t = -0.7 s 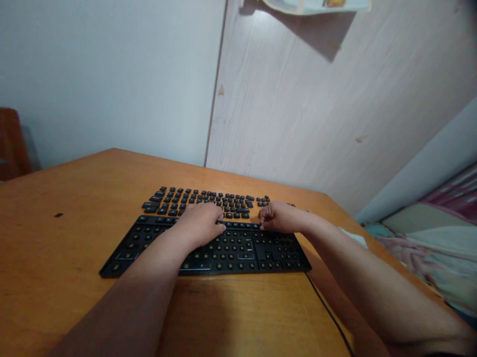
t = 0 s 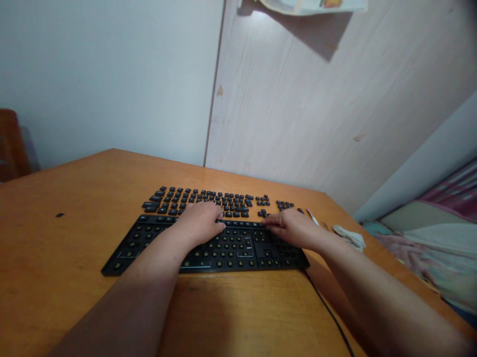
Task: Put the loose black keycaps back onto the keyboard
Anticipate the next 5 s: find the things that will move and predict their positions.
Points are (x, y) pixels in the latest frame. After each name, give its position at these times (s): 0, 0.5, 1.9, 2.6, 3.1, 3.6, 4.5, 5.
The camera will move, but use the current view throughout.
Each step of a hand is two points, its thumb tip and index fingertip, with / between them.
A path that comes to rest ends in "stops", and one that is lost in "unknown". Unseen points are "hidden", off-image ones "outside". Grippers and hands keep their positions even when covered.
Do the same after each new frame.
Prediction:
small black keycap: (265, 196) (265, 196) (265, 196) (265, 196) (265, 193) (264, 194) (270, 208) (265, 222)
right hand: (272, 229)/(260, 228) (271, 231)/(259, 230) (278, 206)/(273, 206) (266, 196)/(268, 196) (263, 196)/(269, 197) (262, 198)/(268, 197) (267, 209)/(274, 215) (267, 225)/(268, 226)

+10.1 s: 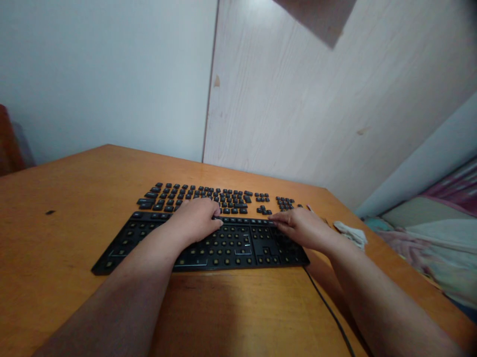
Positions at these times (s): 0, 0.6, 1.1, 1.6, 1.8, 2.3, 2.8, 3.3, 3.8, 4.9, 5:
right hand: (277, 224)/(268, 222) (274, 227)/(264, 226) (274, 227)/(264, 225) (274, 227)/(265, 226) (274, 227)/(265, 226) (270, 228)/(260, 228) (270, 228)/(259, 226) (266, 229)/(253, 224) (264, 230)/(253, 225) (276, 223)/(264, 221) (276, 225)/(264, 222)

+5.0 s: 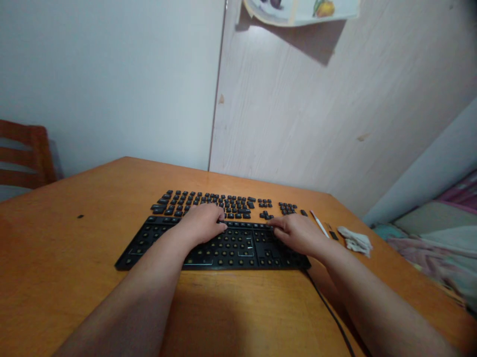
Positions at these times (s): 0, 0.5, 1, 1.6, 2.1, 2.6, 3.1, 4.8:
right hand: (277, 229)/(267, 226) (274, 230)/(265, 230) (267, 233)/(255, 226) (260, 233)/(248, 225) (270, 230)/(258, 226) (272, 230)/(261, 228) (276, 228)/(268, 227) (301, 225)/(307, 238)

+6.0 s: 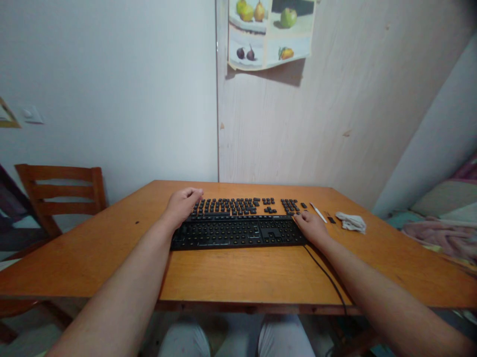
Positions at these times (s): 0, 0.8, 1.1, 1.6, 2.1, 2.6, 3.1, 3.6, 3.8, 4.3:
left hand: (204, 191)/(203, 198) (174, 201)/(175, 209) (177, 203)/(178, 211) (179, 204)/(180, 211) (179, 204)/(180, 212) (179, 204)/(180, 212) (180, 205)/(180, 212) (173, 202)/(175, 208) (173, 202)/(177, 209) (169, 200)/(179, 208)
right hand: (295, 215)/(300, 225) (294, 217)/(301, 226) (294, 217)/(300, 227) (295, 218)/(301, 227) (295, 218)/(300, 227) (295, 219)/(300, 227) (295, 218)/(301, 227) (297, 217)/(302, 225) (297, 212)/(303, 221) (249, 196)/(254, 202)

